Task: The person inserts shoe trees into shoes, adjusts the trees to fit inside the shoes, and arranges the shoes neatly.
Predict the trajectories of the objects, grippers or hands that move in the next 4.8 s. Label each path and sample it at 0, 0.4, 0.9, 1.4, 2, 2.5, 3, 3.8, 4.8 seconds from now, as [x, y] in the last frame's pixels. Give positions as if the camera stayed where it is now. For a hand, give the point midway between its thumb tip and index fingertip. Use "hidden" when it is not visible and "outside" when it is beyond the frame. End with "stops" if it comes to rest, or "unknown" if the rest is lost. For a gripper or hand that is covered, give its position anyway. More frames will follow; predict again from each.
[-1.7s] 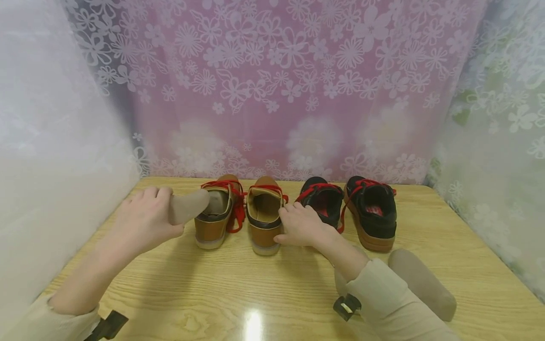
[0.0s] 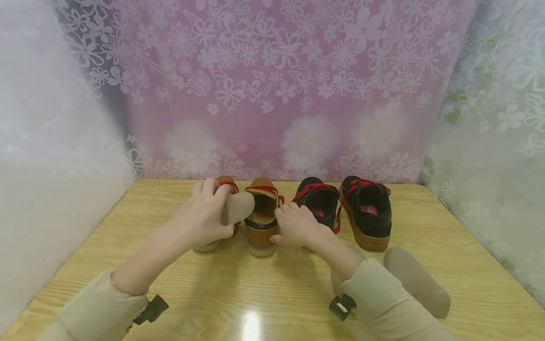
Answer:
beige foam shoe tree: [236, 207] [244, 210] [247, 211] [250, 211] [258, 210] [262, 210] [267, 208] stops
left hand: [237, 209] [244, 208] [248, 210] [252, 210] [258, 209] [263, 208] [267, 208] [269, 204] [273, 202]

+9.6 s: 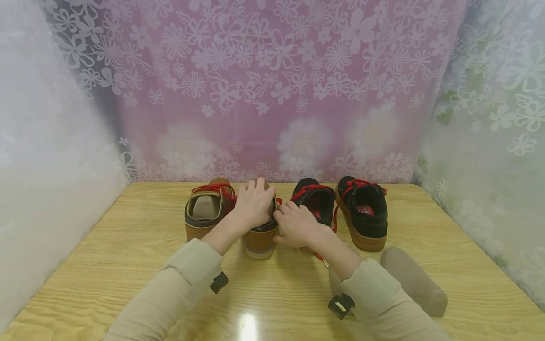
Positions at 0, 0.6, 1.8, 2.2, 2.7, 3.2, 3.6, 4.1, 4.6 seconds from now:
beige foam shoe tree: [271, 207] [270, 208] hidden hidden [269, 215] [269, 216] [258, 211] stops
left hand: [278, 205] [279, 207] [275, 205] [275, 206] [272, 209] [271, 208] [267, 207] [286, 216] [304, 222]
right hand: [281, 231] [282, 231] [282, 231] [283, 231] [282, 232] [281, 231] [290, 233] [321, 232] [346, 236]

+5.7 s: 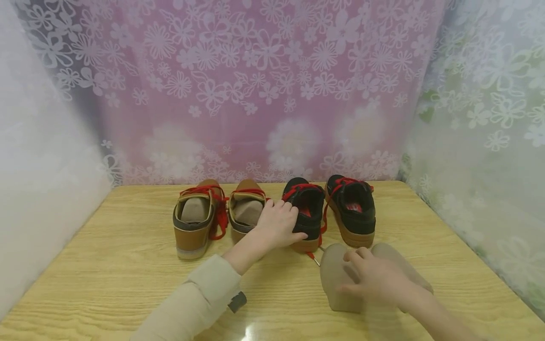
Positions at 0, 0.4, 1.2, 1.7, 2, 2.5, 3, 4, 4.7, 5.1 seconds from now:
beige foam shoe tree: [339, 278] [339, 278] [338, 275] [337, 277] [334, 276] [330, 274] [329, 268] [341, 256] [351, 247] [353, 237]
right hand: [346, 275] [342, 288] [344, 292] [343, 294] [344, 295] [344, 295] [349, 286] [357, 259] [366, 249] [372, 237]

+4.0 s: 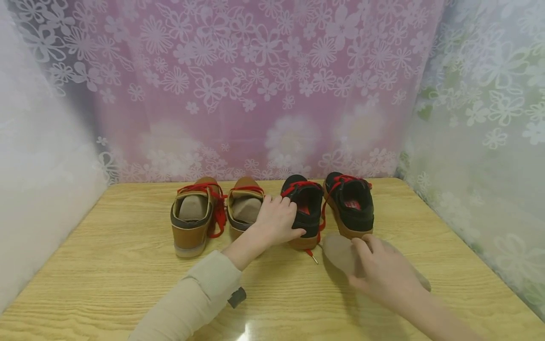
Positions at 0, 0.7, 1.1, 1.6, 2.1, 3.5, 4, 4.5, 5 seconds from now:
beige foam shoe tree: [347, 257] [356, 249] [359, 237] [351, 214] [335, 203] [312, 196] [307, 195] stops
right hand: [356, 256] [366, 247] [371, 235] [365, 212] [349, 201] [319, 190] [313, 190] stops

